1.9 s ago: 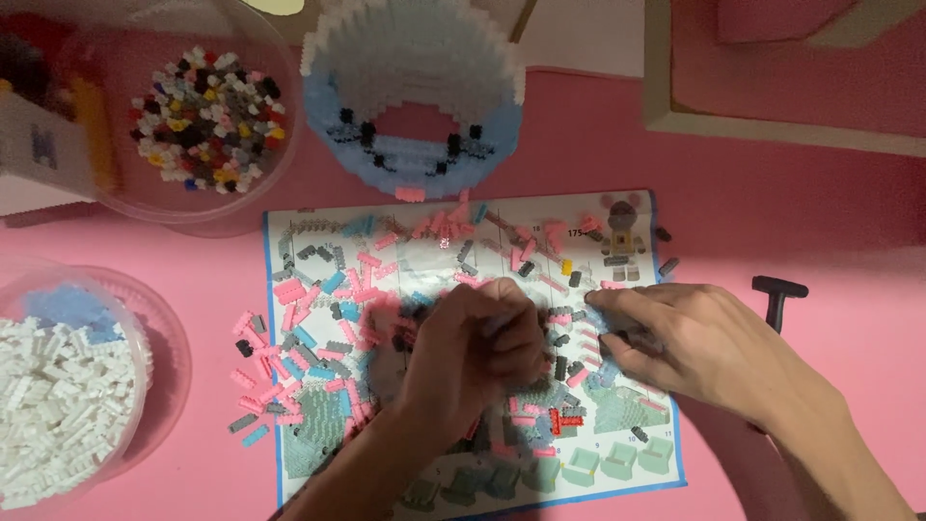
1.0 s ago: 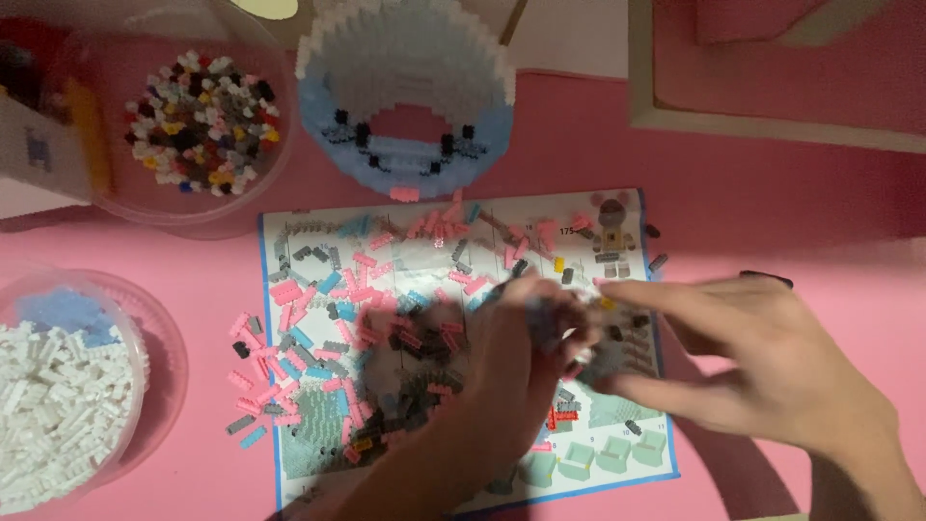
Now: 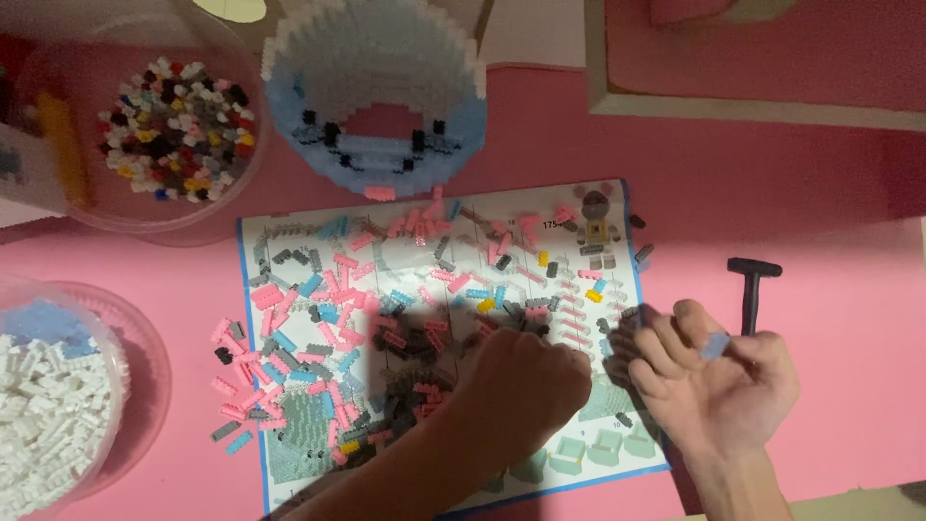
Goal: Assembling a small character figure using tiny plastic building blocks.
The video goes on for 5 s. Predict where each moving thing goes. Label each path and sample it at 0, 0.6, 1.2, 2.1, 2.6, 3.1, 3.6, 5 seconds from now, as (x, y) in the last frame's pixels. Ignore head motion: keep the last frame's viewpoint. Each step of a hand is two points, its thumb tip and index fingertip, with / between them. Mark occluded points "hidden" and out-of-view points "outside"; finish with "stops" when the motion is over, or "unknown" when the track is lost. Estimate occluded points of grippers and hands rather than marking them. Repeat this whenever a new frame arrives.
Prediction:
bunch of translucent light blue bricks: (715, 346) hidden hidden hidden hidden (625, 402) (607, 439) hidden
left hand: (553, 380)/(547, 391) (514, 303)/(527, 323) (418, 284)/(417, 360) (494, 429)/(493, 416) (498, 417)/(488, 411) (475, 350)/(459, 362) (471, 339)/(458, 385) (490, 446)/(495, 413)
right hand: (743, 334)/(716, 343) (587, 360)/(612, 351) (681, 267)/(676, 280) (602, 374)/(592, 382) (530, 391)/(537, 373) (645, 358)/(619, 394) (550, 432)/(542, 410) (530, 438)/(531, 403)

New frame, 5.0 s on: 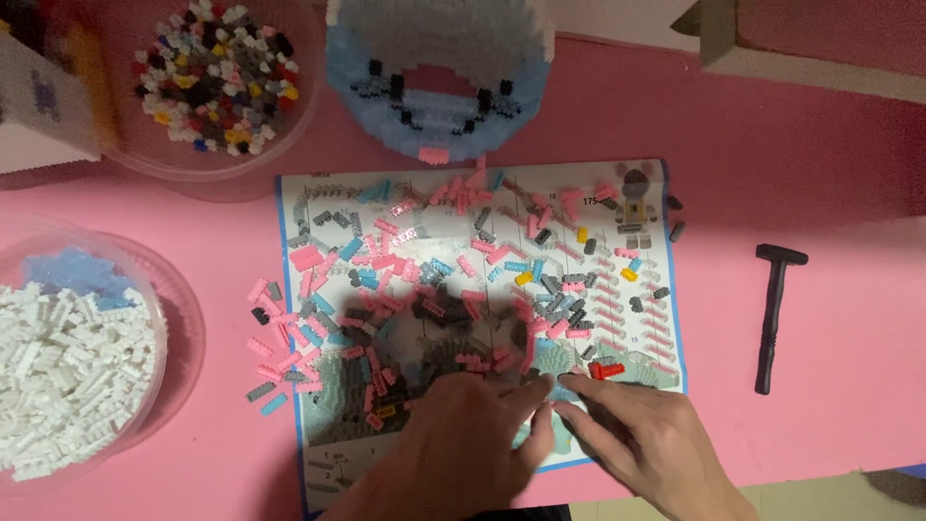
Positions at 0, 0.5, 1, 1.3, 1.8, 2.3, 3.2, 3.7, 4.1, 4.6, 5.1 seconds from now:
bunch of translucent light blue bricks: hidden (636, 412) (660, 345) (667, 332) hidden hidden hidden hidden (644, 359) hidden hidden
left hand: (540, 422)/(543, 390) (549, 411)/(543, 401) (516, 383)/(520, 377) (463, 357)/(480, 372) (509, 264)/(502, 352) (536, 295)/(540, 311) (530, 299)/(530, 307) (443, 309)/(487, 313) (470, 406)/(500, 424) (420, 424)/(413, 395) (437, 413)/(429, 397)
right hand: (567, 416)/(568, 382) (584, 404)/(588, 379) (687, 277)/(678, 337) (615, 301)/(600, 305) (573, 317)/(580, 297) (619, 324)/(615, 314) (550, 394)/(553, 372) (551, 343)/(552, 328) (667, 337)/(642, 357) (518, 435)/(522, 403) (502, 430)/(508, 396)

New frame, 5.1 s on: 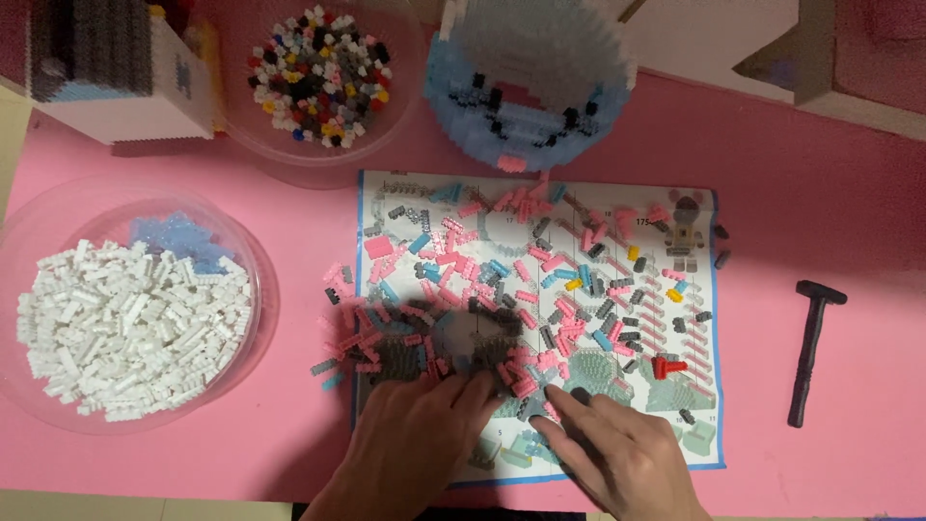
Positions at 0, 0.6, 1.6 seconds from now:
left hand: (482, 405)/(476, 389) (492, 367)/(492, 355) (539, 413)/(537, 384)
right hand: (543, 428)/(549, 397) (547, 410)/(546, 389) (566, 389)/(570, 366)

